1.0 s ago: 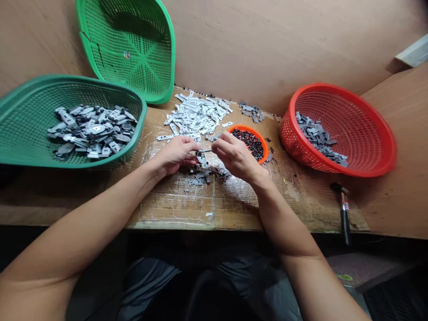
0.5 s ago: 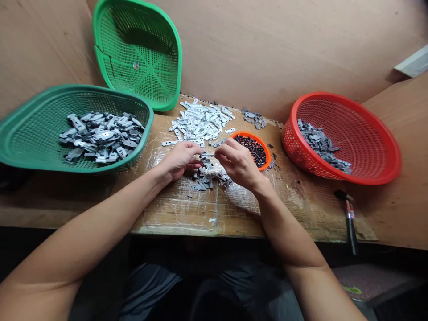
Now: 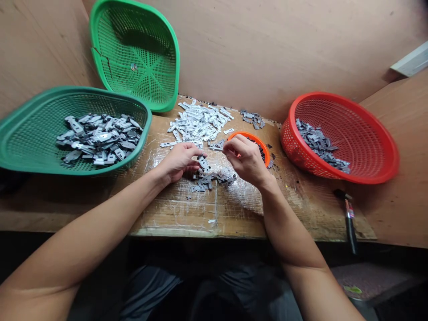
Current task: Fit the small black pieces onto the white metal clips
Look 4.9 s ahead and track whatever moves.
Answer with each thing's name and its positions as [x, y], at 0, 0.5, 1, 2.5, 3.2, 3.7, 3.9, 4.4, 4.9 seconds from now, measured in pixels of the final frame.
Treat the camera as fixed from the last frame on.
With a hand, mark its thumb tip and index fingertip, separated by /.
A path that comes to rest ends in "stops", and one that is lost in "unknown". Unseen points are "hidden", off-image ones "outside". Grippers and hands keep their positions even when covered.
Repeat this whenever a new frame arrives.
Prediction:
white metal clip with holes: [204, 164] [205, 166] [202, 160] [202, 158] [201, 157] [205, 158] [205, 159] [210, 157] [214, 167]
flat white metal clip plate: [217, 148] [210, 160] [212, 153] [204, 155] [201, 154] [205, 156] [205, 158] [210, 156] [214, 166]
left hand: [205, 153]/[202, 154] [208, 158]/[203, 158] [202, 152]/[197, 151] [200, 150]/[196, 150] [201, 150]/[196, 150] [214, 156]/[204, 152] [212, 149]/[207, 163] [211, 164]/[204, 170] [214, 172]/[204, 177]
right hand: [226, 150]/[225, 157] [218, 159]/[219, 167] [216, 156]/[220, 159] [205, 153]/[217, 158] [202, 156]/[212, 158] [205, 159]/[211, 166] [211, 161]/[212, 169] [208, 163]/[214, 165] [213, 171]/[221, 174]

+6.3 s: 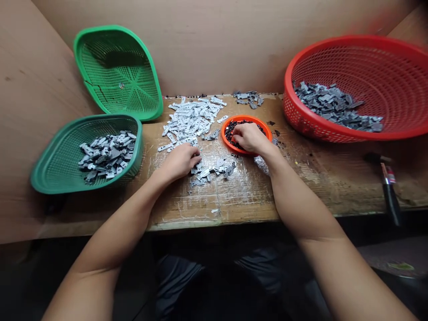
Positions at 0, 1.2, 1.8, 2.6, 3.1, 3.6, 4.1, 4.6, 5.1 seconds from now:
white metal clip with holes: hidden [198, 154] [197, 154] [196, 155] [202, 161] [197, 164] [202, 162] [203, 161] [198, 159]
left hand: [202, 159]/[200, 163] [197, 147]/[189, 150] [194, 147]/[188, 151] [197, 149]/[188, 151] [203, 154]/[193, 157] [202, 155]/[195, 160] [203, 154]/[194, 160] [200, 156]/[195, 158] [193, 152]/[188, 154]
right hand: [237, 136]/[232, 139] [199, 153]/[209, 158] [240, 140]/[238, 143] [236, 156]/[238, 161] [202, 164]/[207, 161] [189, 166]/[199, 165] [189, 156]/[205, 160] [198, 153]/[205, 155] [203, 129]/[203, 130]

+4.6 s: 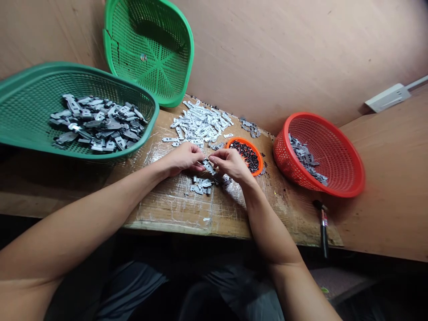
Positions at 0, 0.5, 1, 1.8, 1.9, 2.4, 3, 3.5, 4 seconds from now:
white metal clip with holes: [209, 167] [204, 163] [203, 162] [202, 154] [203, 155] [203, 154] [206, 157] [208, 153] [210, 157]
flat white metal clip plate: hidden hidden [214, 136] [207, 152] [206, 152] [204, 152] [206, 156] [209, 151] [210, 156]
left hand: [207, 161]/[203, 161] [200, 155]/[198, 155] [200, 153]/[197, 153] [199, 148]/[195, 149] [198, 148]/[195, 149] [200, 148]/[196, 148] [206, 155]/[199, 145] [213, 156]/[206, 158] [210, 161]/[208, 164]
right hand: [208, 157]/[211, 162] [211, 137]/[210, 138] [216, 140]/[210, 139] [213, 155]/[218, 156] [212, 155]/[217, 156] [208, 155]/[214, 157] [207, 155]/[208, 160] [206, 158]/[207, 163] [207, 160]/[211, 166]

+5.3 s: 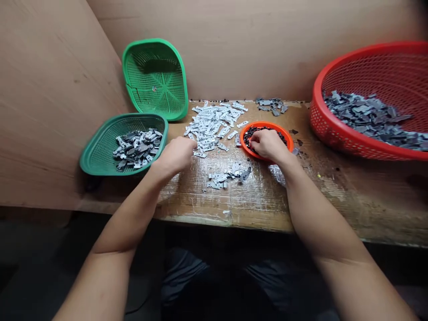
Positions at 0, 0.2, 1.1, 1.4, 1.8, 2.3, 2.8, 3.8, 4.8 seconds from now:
flat white metal clip plate: hidden hidden hidden hidden hidden hidden hidden [222, 144] [212, 148]
left hand: [191, 154]/[196, 157] [200, 156]/[202, 158] [214, 148]/[204, 152] [212, 147]/[204, 151] [214, 150]/[206, 153] [214, 148]/[207, 151] [218, 151]/[211, 155] [210, 151]/[204, 153] [209, 146]/[204, 149]
right hand: [253, 142]/[250, 145] [255, 141]/[254, 142] [214, 158]/[219, 159] [218, 152]/[222, 155] [258, 140]/[256, 143] [261, 145]/[261, 146] [210, 154]/[218, 154] [228, 140]/[228, 145] [213, 155]/[220, 154]

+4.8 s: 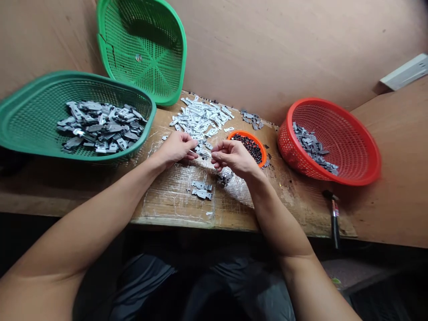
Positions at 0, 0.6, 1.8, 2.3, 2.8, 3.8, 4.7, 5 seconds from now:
white metal clip with holes: [203, 152] [203, 154] [208, 155] [212, 156] [211, 156] hidden hidden hidden
flat white metal clip plate: [208, 147] [204, 151] [208, 154] [213, 156] [212, 156] hidden hidden hidden
white metal clip with holes: hidden hidden hidden hidden hidden hidden [207, 152] [211, 144]
left hand: [200, 145]/[195, 147] [201, 145]/[197, 147] [212, 158]/[206, 163] [213, 160]/[205, 165] [211, 157]/[201, 164] [196, 191]/[198, 189] [217, 146]/[211, 144] [215, 140]/[210, 136]
right hand: [209, 155]/[213, 155] [205, 152]/[214, 151] [210, 158]/[207, 159] [209, 160]/[207, 157] [210, 157]/[215, 163] [236, 151]/[232, 154] [235, 152]/[230, 151] [239, 149]/[234, 149]

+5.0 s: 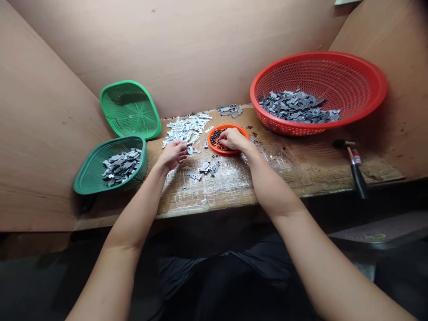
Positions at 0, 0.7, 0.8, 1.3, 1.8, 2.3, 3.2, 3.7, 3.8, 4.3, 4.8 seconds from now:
white metal clip with holes: [191, 151] [194, 150] [193, 150] [194, 153] [192, 152] [192, 153] [189, 155] [190, 153] [191, 153] [186, 151] [180, 149]
left hand: [191, 146]/[187, 145] [192, 143]/[190, 146] [192, 143]/[189, 146] [194, 147]/[191, 149] [192, 147]/[189, 149] [191, 148]/[187, 149] [190, 148]/[186, 149] [189, 146]/[186, 149] [190, 147]/[186, 149] [185, 145]/[181, 147] [178, 143]/[175, 145]
right hand: [222, 142]/[219, 144] [195, 151]/[199, 153] [196, 152]/[199, 154] [200, 155]/[202, 156] [219, 146]/[218, 150] [219, 145]/[219, 145] [189, 148]/[192, 149] [188, 149]/[193, 150] [189, 150]/[193, 150] [195, 141]/[195, 143] [201, 140]/[200, 143]

